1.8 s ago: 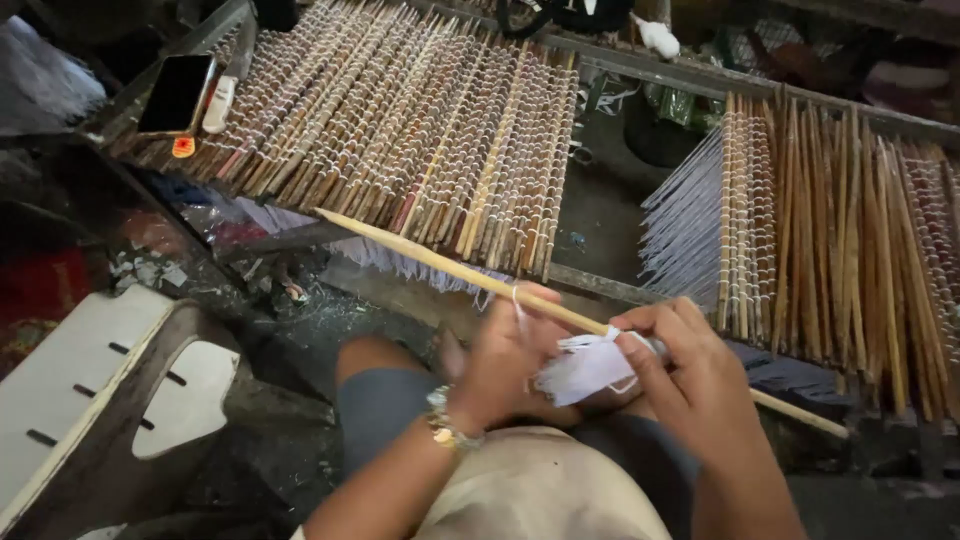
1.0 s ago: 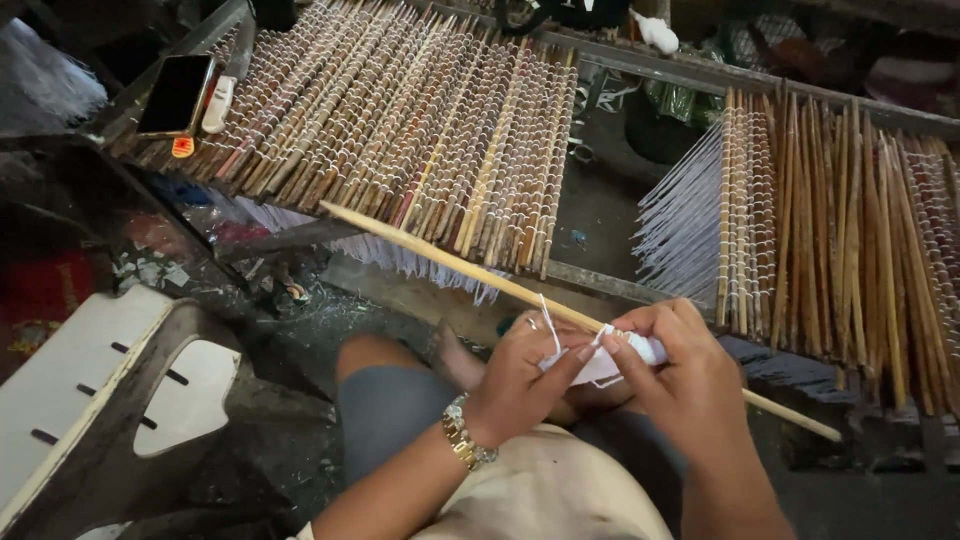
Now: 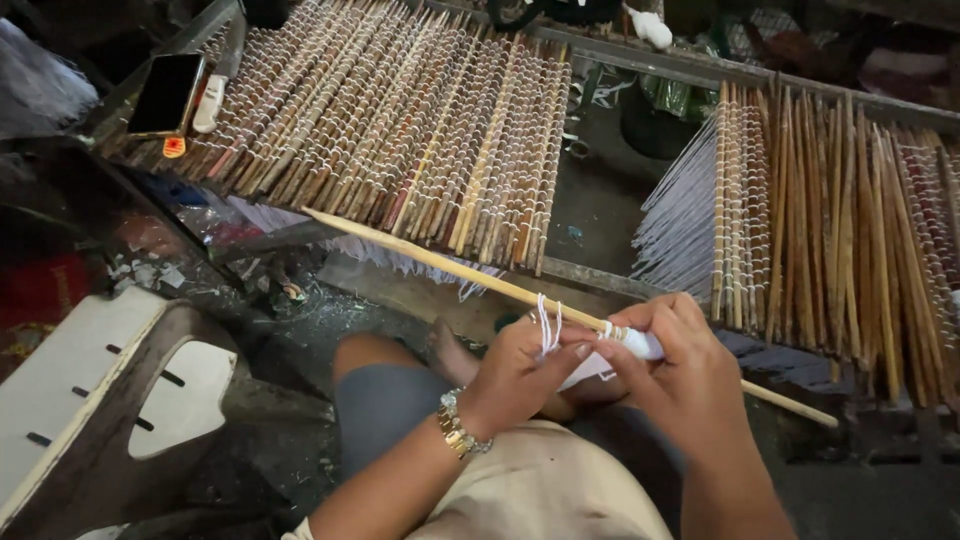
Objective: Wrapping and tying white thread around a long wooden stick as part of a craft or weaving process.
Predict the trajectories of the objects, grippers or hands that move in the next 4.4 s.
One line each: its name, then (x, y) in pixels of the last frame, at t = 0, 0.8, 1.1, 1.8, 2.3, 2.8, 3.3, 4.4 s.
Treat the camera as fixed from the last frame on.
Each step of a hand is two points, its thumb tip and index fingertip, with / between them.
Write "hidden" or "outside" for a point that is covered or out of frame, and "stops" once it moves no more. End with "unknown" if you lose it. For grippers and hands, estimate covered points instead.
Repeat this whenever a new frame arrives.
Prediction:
pale pointed wooden stick: (570, 315) (585, 321) (621, 319) (618, 314) (628, 309) (646, 296) (675, 251) (520, 268)
bundle of white threads: (603, 357) (594, 358) (610, 362) (606, 365) (595, 365) (619, 354) (666, 336) (603, 359)
left hand: (584, 346)/(601, 342) (565, 327)/(568, 337) (539, 317)/(551, 325) (504, 287)/(521, 310) (431, 250)/(443, 257) (445, 250)/(454, 260) (495, 341)/(501, 349) (598, 323)/(614, 331)
right hand: (602, 342)/(617, 334) (603, 335)/(629, 339) (627, 325)/(656, 318) (654, 337)/(656, 329) (647, 324)/(650, 320) (663, 307)/(670, 297) (719, 277)/(734, 259) (637, 328)/(636, 316)

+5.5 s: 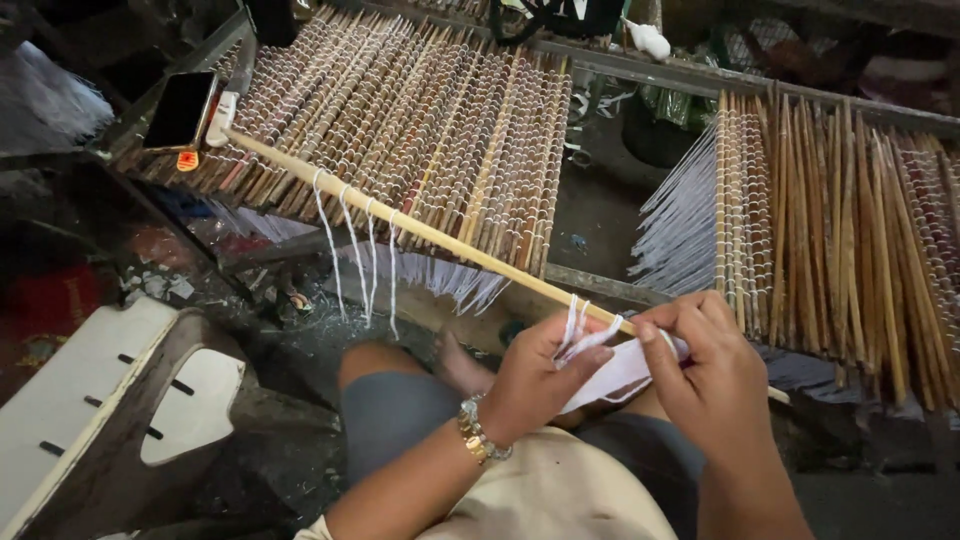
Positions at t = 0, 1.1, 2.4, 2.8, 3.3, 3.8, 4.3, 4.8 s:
pale pointed wooden stick: (504, 268) (530, 271) (585, 256) (455, 241) (423, 229) (415, 220) (417, 224) (438, 233)
bundle of white threads: (618, 369) (608, 367) (644, 347) (596, 369) (621, 359) (629, 353) (606, 365) (608, 370)
left hand: (606, 351)/(603, 335) (531, 293)/(549, 309) (562, 332)/(573, 334) (572, 293)/(588, 278) (586, 322)/(592, 335) (622, 351)/(629, 346) (549, 301)/(568, 311) (569, 324)/(567, 313)
right hand: (647, 326)/(642, 327) (650, 327)/(647, 314) (703, 311)/(688, 284) (678, 333)/(660, 318) (654, 338)/(664, 325) (640, 340)/(651, 337) (660, 336)/(650, 328) (671, 332)/(645, 322)

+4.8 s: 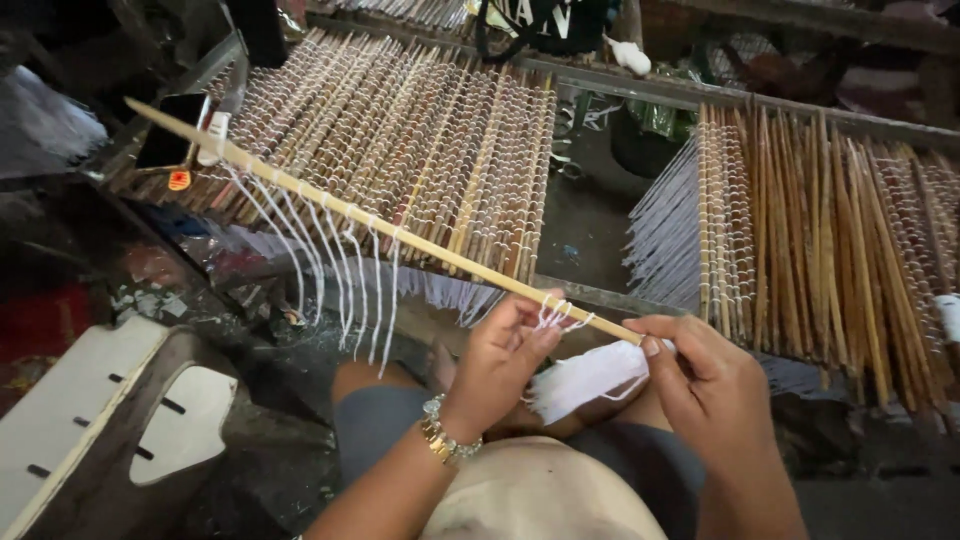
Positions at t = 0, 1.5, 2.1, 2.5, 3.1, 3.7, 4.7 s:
pale pointed wooden stick: (425, 246) (562, 232) (453, 237) (423, 225) (409, 217) (420, 231) (431, 219)
bundle of white threads: (594, 376) (671, 354) (624, 357) (614, 363) (612, 361) (608, 371) (593, 356)
left hand: (554, 332)/(553, 322) (427, 314)/(436, 348) (619, 344)/(621, 340) (608, 348)/(596, 341) (598, 338)/(606, 346) (578, 333)/(611, 332) (489, 272)/(501, 290)
right hand: (654, 338)/(629, 329) (728, 300)/(734, 285) (654, 338)/(654, 322) (641, 334)/(634, 326) (644, 329)/(625, 327) (631, 335)/(641, 341) (632, 334)/(628, 317)

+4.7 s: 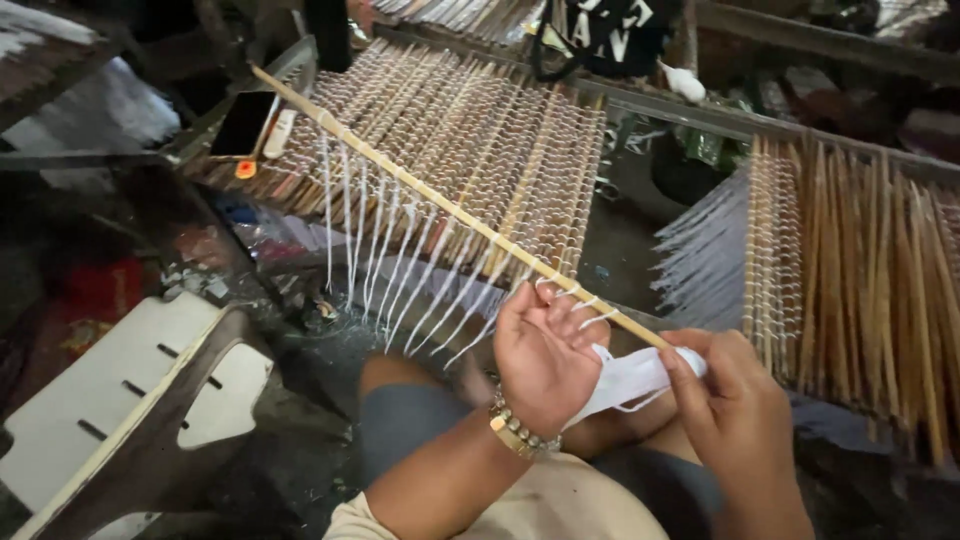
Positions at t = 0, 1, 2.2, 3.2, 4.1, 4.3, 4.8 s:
pale pointed wooden stick: (480, 226) (449, 242) (433, 218) (391, 264) (418, 201) (437, 198) (439, 212)
bundle of white threads: (630, 378) (636, 365) (648, 387) outside outside stops
left hand: (532, 283)/(543, 302) (610, 325)/(630, 306) (625, 348)/(626, 362) (455, 287)/(470, 284) (658, 367)/(664, 338) (653, 367)/(665, 367) (643, 353)/(630, 345)
right hand: (673, 360)/(668, 342) (669, 355)/(662, 332) (679, 360)/(663, 339) outside (685, 364)/(680, 344) (676, 361)/(687, 347) (687, 357)/(690, 347)

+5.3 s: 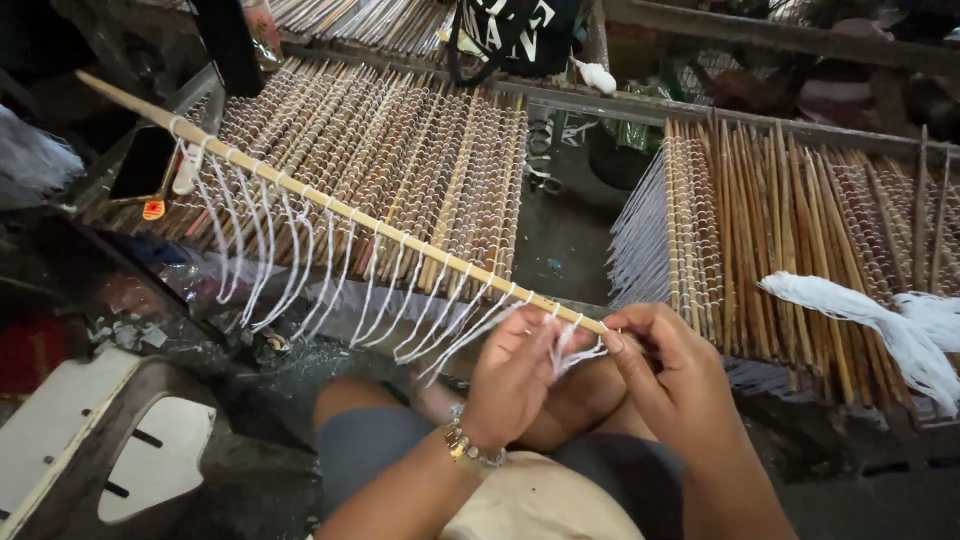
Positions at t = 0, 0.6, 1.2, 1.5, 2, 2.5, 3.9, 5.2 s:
pale pointed wooden stick: (363, 219) (487, 139) (746, 55) (682, 114) (543, 192) (527, 202) stops
bundle of white threads: (870, 318) (870, 318) (870, 318) (870, 318) (870, 318) (870, 318) outside (640, 399)
left hand: (547, 330)/(549, 328) (529, 352)/(522, 383) (475, 392)/(477, 401) (476, 392)/(479, 400) (475, 391)/(477, 399) (463, 395)/(465, 398) (474, 405)/(479, 416) (590, 402)/(589, 367)
right hand: (614, 339)/(607, 327) (740, 295)/(712, 272) (865, 178)/(858, 170) (753, 236)/(753, 232) (559, 280)/(559, 264) (632, 260)/(625, 239) (806, 341)/(778, 314) (824, 316)/(829, 311)

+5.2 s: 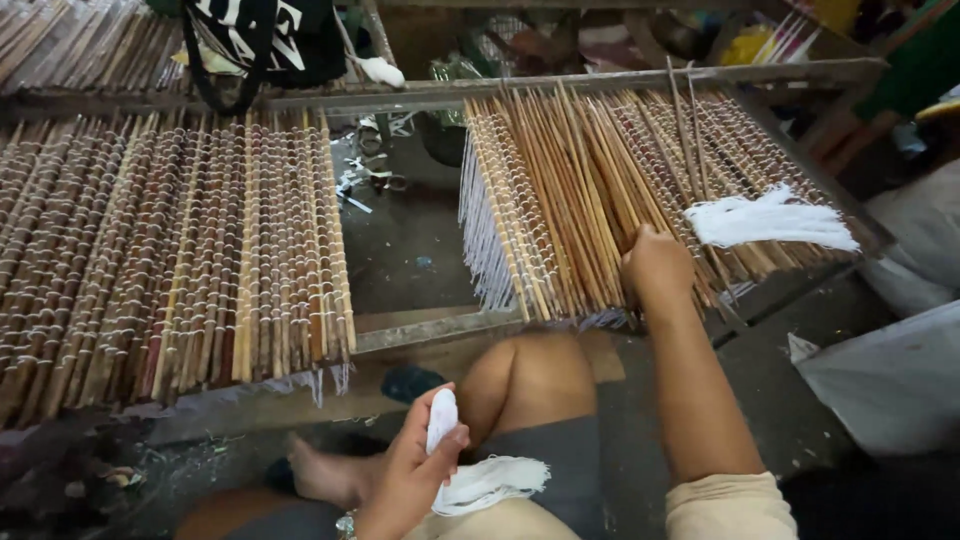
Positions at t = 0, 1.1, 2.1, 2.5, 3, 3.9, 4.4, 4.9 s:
bundle of white threads: (462, 457) (253, 482) outside outside outside outside outside outside
brown wooden stick: (618, 195) (486, 460) (499, 444) (519, 439) (515, 448) (483, 425) (498, 426) (519, 426)
left hand: (460, 427)/(453, 386) (378, 390)/(363, 344) (358, 408)/(375, 363) (363, 411)/(373, 371) (358, 417)/(377, 382) (306, 425)/(308, 397) (351, 428)/(334, 436) (357, 439)/(358, 413)
right hand: (639, 252)/(643, 245) (468, 459)/(487, 461) (485, 454)/(503, 448) (496, 438)/(518, 424) (484, 444)/(508, 433) (436, 428)/(452, 404) (433, 431)/(454, 407) (448, 434)/(464, 410)

